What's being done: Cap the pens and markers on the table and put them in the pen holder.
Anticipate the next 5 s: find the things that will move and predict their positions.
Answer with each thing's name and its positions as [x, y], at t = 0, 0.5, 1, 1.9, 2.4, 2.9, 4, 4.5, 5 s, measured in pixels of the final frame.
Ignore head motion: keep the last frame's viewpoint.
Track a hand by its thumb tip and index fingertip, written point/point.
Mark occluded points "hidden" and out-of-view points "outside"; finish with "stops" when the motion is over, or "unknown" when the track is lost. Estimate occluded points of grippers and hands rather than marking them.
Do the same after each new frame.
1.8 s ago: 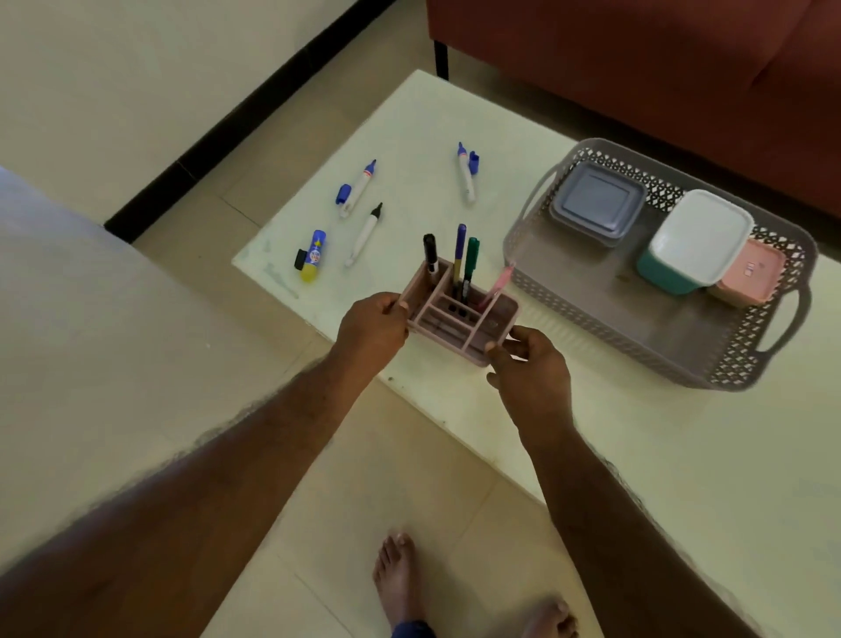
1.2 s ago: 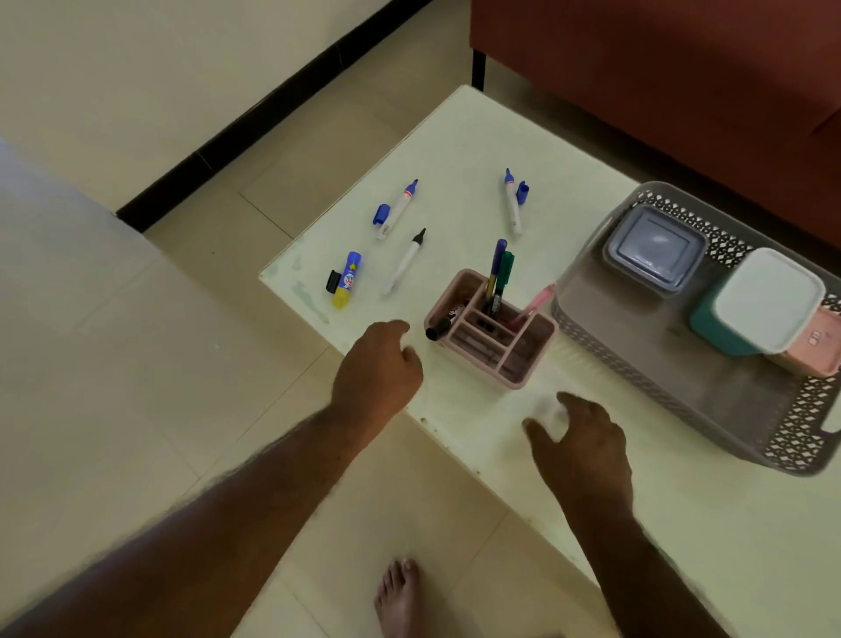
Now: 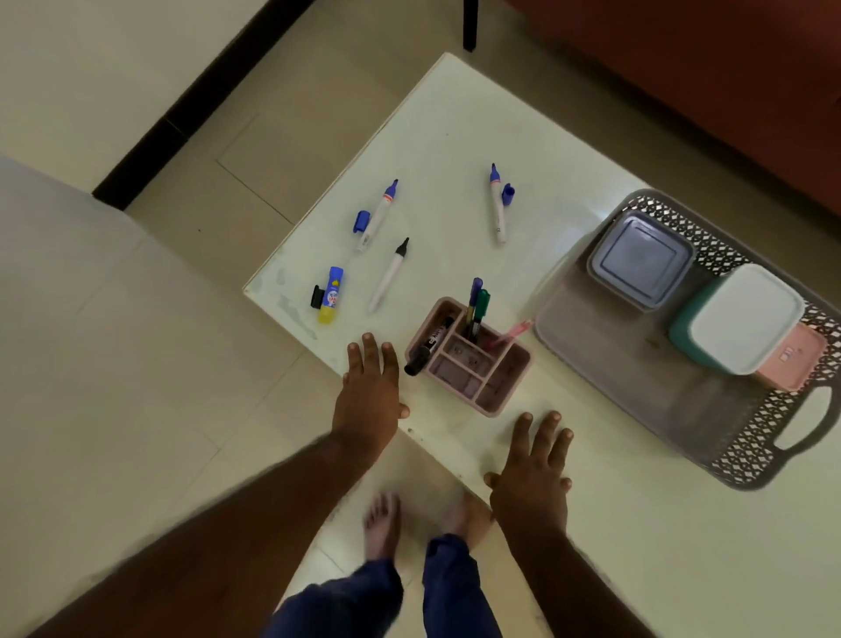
blue and yellow glue stick: [331, 295] [331, 295] [331, 295] [331, 295] [331, 295] [353, 292] [426, 329] [471, 343] [460, 350]
left hand: [409, 406]/[385, 340] [381, 398]/[373, 354] [321, 286]/[301, 267] [321, 309]/[319, 273] [326, 313]/[323, 275] [357, 295]/[338, 275] [370, 302]/[365, 322] [335, 308]/[312, 284] [333, 317]/[321, 292]
right hand: [487, 470]/[531, 413] [483, 469]/[523, 424] [324, 292]/[329, 281] [360, 272]/[382, 255] [356, 285]/[381, 271] [384, 281]/[405, 265] [440, 336]/[443, 323] [478, 348]/[482, 331] [466, 347]/[461, 328]

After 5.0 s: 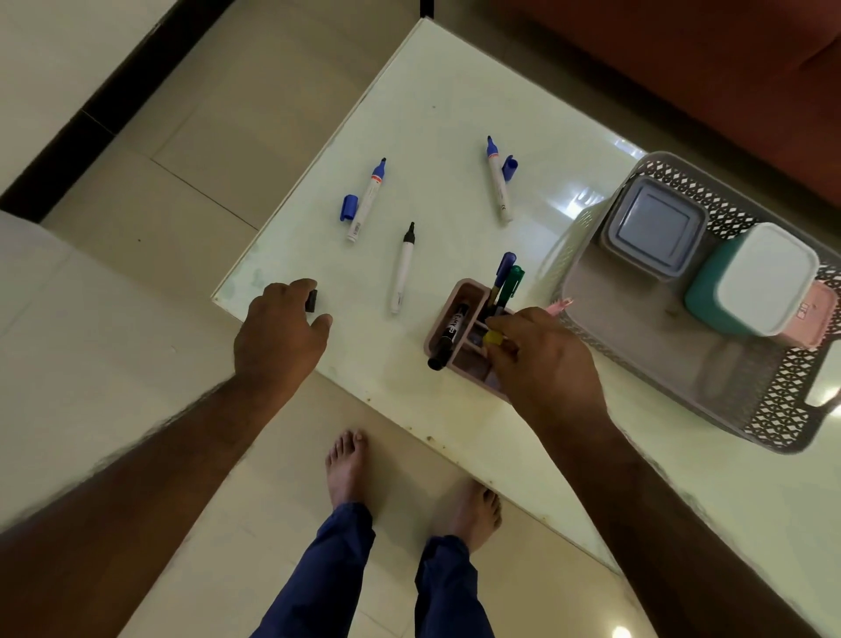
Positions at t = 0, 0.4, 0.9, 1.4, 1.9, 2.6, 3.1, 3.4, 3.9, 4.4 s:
white marker with black tip: [402, 268] [399, 272] [394, 277] [388, 284] [409, 299] [415, 309] [398, 305] [419, 341] [520, 325] [514, 336]
black marker cap: [310, 301] [312, 302] [313, 300] [312, 267] [345, 270] [376, 279] [384, 280] [412, 306] [556, 274] [556, 316]
black marker with printed barrel: [448, 337] [448, 337] [448, 337] [448, 337] [448, 337] [448, 337] [448, 337] [448, 337] [448, 337] [457, 311]
left hand: [329, 318]/[311, 291] [326, 305]/[310, 292] [313, 303]/[307, 287] [309, 278]/[315, 254] [334, 276]/[347, 255] [358, 270]/[376, 248] [368, 262]/[391, 242] [400, 284]/[428, 262] [451, 381]/[441, 319] [454, 321]/[450, 292]
right hand: [499, 335]/[487, 315] [376, 253]/[393, 242] [391, 259]/[419, 221] [390, 290]/[378, 278] [408, 298]/[410, 295] [396, 299]/[403, 299] [399, 295]/[385, 316] [420, 334]/[400, 355] [524, 314]/[525, 298] [516, 336]/[533, 321]

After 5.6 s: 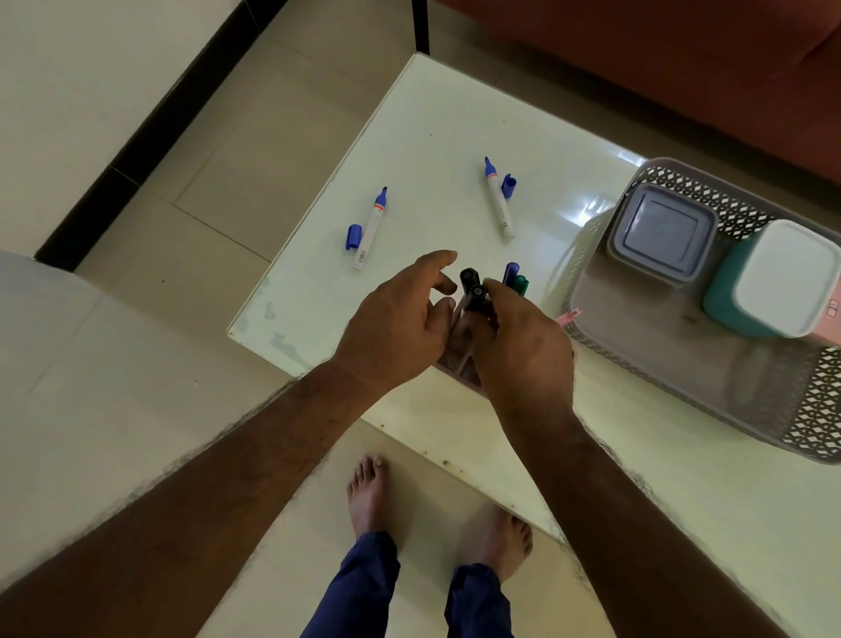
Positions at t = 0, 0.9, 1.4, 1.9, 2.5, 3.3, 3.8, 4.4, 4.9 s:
white marker with blue tip: [498, 197] [498, 197] [491, 188] [467, 197] [428, 213] [424, 242] [442, 242] [483, 310] [457, 332]
blue marker cap: [507, 187] [507, 187] [505, 188] [506, 174] [507, 148] [475, 200] [473, 211] [511, 269] [464, 311]
left hand: [448, 303]/[450, 253] [438, 215]/[425, 202] [498, 217]/[471, 192] [468, 213]/[451, 212] [426, 231]/[425, 221] [424, 254]/[425, 243] [429, 244]/[431, 253] [397, 283]/[392, 276] [362, 295]/[335, 277]
right hand: [483, 304]/[483, 287] [505, 201]/[533, 185] [491, 206]/[504, 191] [496, 209]/[497, 217] [501, 157]/[514, 126] [482, 201]/[488, 171] [480, 213]/[481, 178] [508, 283]/[513, 236] [466, 318]/[463, 292]

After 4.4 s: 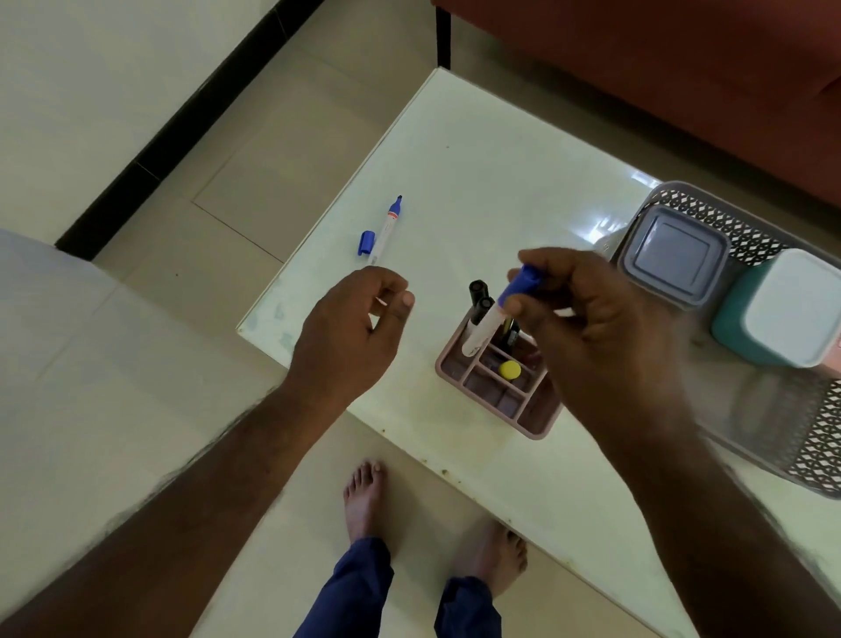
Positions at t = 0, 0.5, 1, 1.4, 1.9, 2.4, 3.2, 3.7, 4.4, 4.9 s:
white marker with blue tip: [490, 322] [464, 343] [465, 344] [467, 338] [468, 336] [468, 336] [468, 336] [468, 336] [468, 336] [475, 326]
blue marker cap: [520, 284] [471, 322] [477, 322] stops
white marker with blue tip: [386, 232] [386, 232] [386, 232] [386, 232] [394, 230] [396, 237] [468, 290] [520, 318] [571, 328] [564, 350]
blue marker cap: [365, 242] [365, 242] [365, 242] [365, 242] [368, 242] [346, 243] [401, 217] [486, 269] [595, 265] [602, 347]
left hand: [407, 291]/[402, 284] [372, 300]/[346, 281] [376, 292]/[348, 276] [379, 277]/[355, 269] [370, 258]/[366, 219] [358, 251]/[349, 228] [387, 198]/[414, 201] [477, 238]/[499, 234] [483, 240]/[485, 234] [492, 326]/[481, 298]
right hand: [517, 298]/[524, 252] [474, 329]/[471, 303] [474, 344]/[485, 305] [477, 328]/[492, 314] [377, 261]/[395, 240] [384, 271]/[407, 252] [487, 320]/[465, 325] [524, 344]/[511, 347] [563, 320]/[551, 311] [549, 353]/[564, 340]

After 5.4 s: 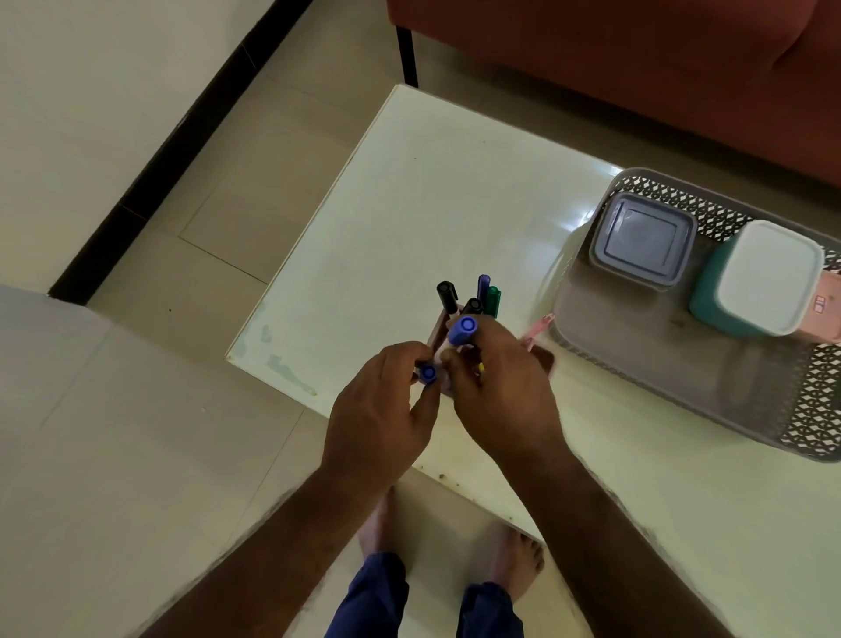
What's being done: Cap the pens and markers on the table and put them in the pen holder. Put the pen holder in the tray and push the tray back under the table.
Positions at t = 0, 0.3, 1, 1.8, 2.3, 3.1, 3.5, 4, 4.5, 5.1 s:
pink pen holder: [506, 366] [506, 366] [506, 366] [504, 379] [738, 364] [711, 352] [700, 347] [700, 347] [692, 360] [527, 536]
grey perforated tray: [703, 313] [703, 313] [703, 313] [703, 313] [703, 313] [703, 313] [703, 313] [685, 298] [682, 311] [548, 445]
blue and yellow glue stick: [488, 367] [488, 367] [488, 367] [491, 371] [712, 354] [710, 342] [712, 340] [712, 340] [697, 353] [533, 525]
white marker with black tip: [472, 309] [472, 309] [472, 309] [460, 328] [673, 286] [686, 293] [690, 294] [690, 294] [674, 304] [494, 457]
black marker cap: [473, 306] [473, 306] [473, 306] [465, 315] [685, 271] [695, 282] [699, 283] [699, 283] [695, 294] [505, 452]
white marker with blue tip: [426, 376] [423, 373] [437, 356] [441, 357] [634, 325] [657, 321] [657, 321] [657, 321] [634, 335] [453, 501]
blue marker cap: [427, 374] [424, 368] [438, 333] [438, 333] [645, 295] [664, 298] [666, 298] [666, 298] [644, 310] [454, 473]
white marker with blue tip: [456, 339] [443, 341] [450, 323] [449, 327] [658, 278] [675, 286] [681, 286] [681, 286] [659, 296] [472, 456]
blue marker cap: [463, 330] [445, 337] [453, 314] [449, 319] [662, 270] [677, 279] [682, 280] [682, 280] [661, 290] [472, 445]
black marker with printed barrel: [447, 297] [447, 297] [447, 297] [442, 299] [649, 243] [668, 262] [674, 262] [674, 262] [652, 270] [462, 415]
left hand: [442, 388]/[425, 364] [444, 391]/[420, 358] [389, 324]/[401, 317] [428, 345]/[443, 348] [621, 306]/[637, 320] [656, 309]/[655, 319] [624, 258]/[626, 244] [612, 257]/[584, 251] [576, 270]/[581, 264] [377, 391]/[390, 366]
right hand: [449, 350]/[445, 335] [445, 354]/[434, 345] [536, 336]/[534, 331] [548, 389]/[542, 379] [800, 393]/[777, 375] [784, 371]/[759, 376] outside outside outside [759, 610]/[759, 567]

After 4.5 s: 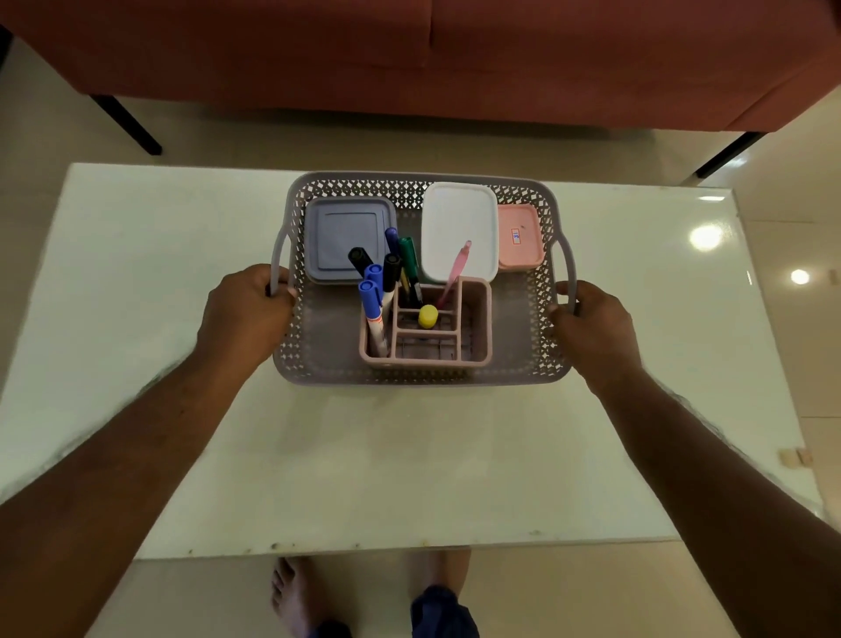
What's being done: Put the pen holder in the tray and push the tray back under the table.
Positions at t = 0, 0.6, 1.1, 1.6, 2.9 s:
pink pen holder: [426, 324] [270, 596] outside outside [268, 472]
grey perforated tray: [423, 279] [280, 505] outside outside [272, 468]
blue and yellow glue stick: [427, 316] [271, 583] outside outside [269, 457]
white marker with black tip: [389, 283] [200, 540] outside outside hidden
black marker cap: [392, 270] [189, 536] outside outside hidden
white marker with blue tip: [374, 324] [185, 608] outside outside hidden
blue marker cap: [369, 299] [167, 581] outside outside hidden
white marker with blue tip: [376, 281] [179, 551] outside outside hidden
blue marker cap: [374, 275] [175, 540] outside outside hidden
black marker with printed barrel: [360, 260] [154, 513] outside outside hidden
left hand: [288, 290]/[298, 282] [42, 542]/[62, 501] outside outside [184, 465]/[186, 456]
right hand: [558, 312]/[549, 291] [478, 538]/[456, 504] outside outside [352, 464]/[351, 453]

